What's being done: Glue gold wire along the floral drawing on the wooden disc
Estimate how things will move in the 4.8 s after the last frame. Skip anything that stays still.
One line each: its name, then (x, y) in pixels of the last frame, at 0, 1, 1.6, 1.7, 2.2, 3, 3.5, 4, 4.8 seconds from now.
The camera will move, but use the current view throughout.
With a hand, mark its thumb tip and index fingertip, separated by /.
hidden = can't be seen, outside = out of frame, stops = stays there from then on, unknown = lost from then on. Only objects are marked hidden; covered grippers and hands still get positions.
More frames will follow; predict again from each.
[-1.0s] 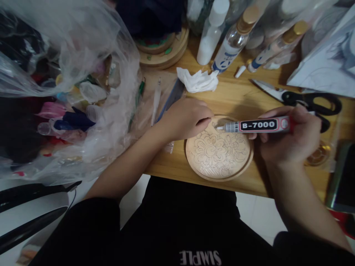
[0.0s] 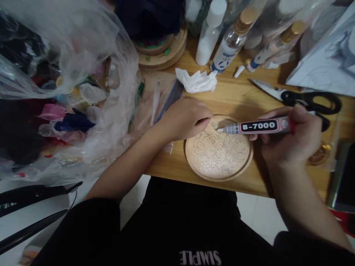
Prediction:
B-7000 glue tube: (261, 126) (263, 127) (266, 127) (269, 126) (270, 128) (270, 129) (295, 130) (308, 132) (264, 124)
right hand: (289, 111)/(269, 119) (293, 112)/(271, 119) (303, 109)/(277, 120) (306, 108)/(279, 119) (307, 107)/(280, 119) (305, 108)/(280, 120) (342, 103)/(316, 128) outside/(308, 122) (304, 102)/(270, 117)

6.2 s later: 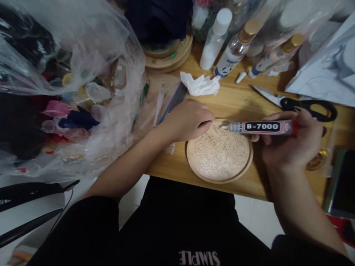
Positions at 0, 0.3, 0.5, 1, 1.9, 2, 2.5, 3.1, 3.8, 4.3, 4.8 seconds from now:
B-7000 glue tube: (264, 127) (264, 127) (264, 127) (265, 127) (266, 126) (267, 127) (263, 127) (262, 127) (264, 126) (271, 125) (283, 125)
right hand: (304, 109)/(272, 121) (304, 108)/(271, 122) (306, 108)/(271, 122) (306, 107)/(271, 122) (309, 109)/(273, 121) (308, 109)/(274, 122) (301, 110)/(271, 122) (302, 108)/(270, 122) (303, 105)/(268, 120) (310, 106)/(275, 120) (326, 106)/(287, 117)

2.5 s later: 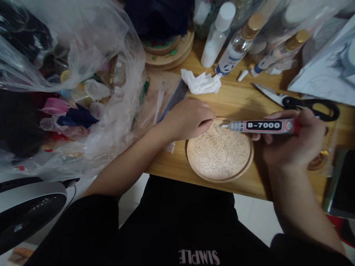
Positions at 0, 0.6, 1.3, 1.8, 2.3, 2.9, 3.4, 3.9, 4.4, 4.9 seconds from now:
B-7000 glue tube: (265, 126) (264, 126) (266, 125) (274, 124) (285, 124) (275, 123) (271, 123) (269, 125) stops
right hand: (305, 108)/(273, 121) (305, 107)/(272, 121) (307, 104)/(270, 119) (314, 105)/(277, 119) (331, 105)/(289, 116) (319, 105)/(281, 119) (312, 106)/(279, 119) (314, 106)/(278, 120) (309, 107)/(277, 120) (310, 109)/(278, 121)

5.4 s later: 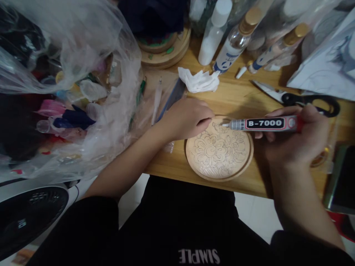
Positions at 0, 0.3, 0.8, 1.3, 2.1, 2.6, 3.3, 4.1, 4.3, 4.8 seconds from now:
B-7000 glue tube: (266, 123) (265, 124) (266, 126) (267, 124) (266, 126) (276, 122) (276, 121) (269, 123) (267, 124) (264, 124)
right hand: (308, 104)/(276, 119) (304, 106)/(273, 118) (303, 108)/(275, 119) (306, 105)/(277, 119) (303, 107)/(275, 120) (320, 103)/(282, 116) (321, 103)/(282, 117) (313, 102)/(278, 118) (310, 102)/(275, 118) (307, 102)/(273, 118)

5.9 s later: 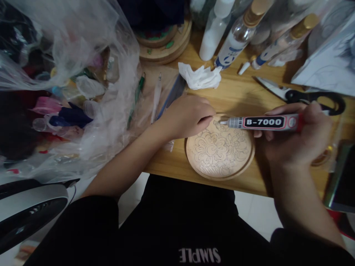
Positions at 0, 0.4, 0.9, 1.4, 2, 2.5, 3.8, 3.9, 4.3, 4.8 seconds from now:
B-7000 glue tube: (266, 123) (267, 122) (267, 122) (273, 121) (281, 120) (292, 116) (302, 115) (304, 114) (305, 116) (309, 116)
left hand: (211, 117)/(207, 123) (210, 116)/(206, 123) (210, 117)/(206, 123) (210, 117)/(206, 123) (210, 116)/(206, 122) (209, 117)/(207, 122) (205, 123)/(220, 118) stops
right hand: (315, 98)/(276, 117) (316, 98)/(278, 116) (314, 100)/(278, 117) (320, 101)/(281, 116) (333, 96)/(286, 113) (344, 91)/(299, 107) outside/(316, 112) outside/(316, 114) outside/(318, 115) outside/(320, 112)

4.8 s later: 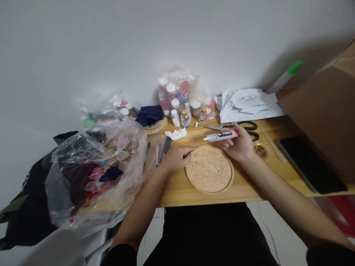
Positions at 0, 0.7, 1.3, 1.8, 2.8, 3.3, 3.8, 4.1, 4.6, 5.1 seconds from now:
B-7000 glue tube: (222, 135) (220, 136) (215, 139) (218, 139) (172, 147) (173, 149) (180, 156) (183, 155) stops
small white glue cap: (196, 124) (196, 124) (196, 124) (196, 124) (196, 124) (200, 133) (204, 144) (205, 150) stops
left hand: (188, 155)/(197, 150) (189, 153)/(196, 150) (189, 153)/(195, 150) (189, 153)/(196, 150) (174, 133)/(175, 145) (185, 139)/(177, 150) (192, 144)/(186, 158) stops
right hand: (232, 120)/(224, 133) (224, 123)/(220, 132) (218, 124)/(217, 135) (221, 124)/(219, 134) (202, 128)/(200, 131) (197, 124)/(196, 129) (201, 145)/(203, 144) (203, 152)/(203, 151) (202, 152)/(200, 150) (202, 152)/(200, 150)

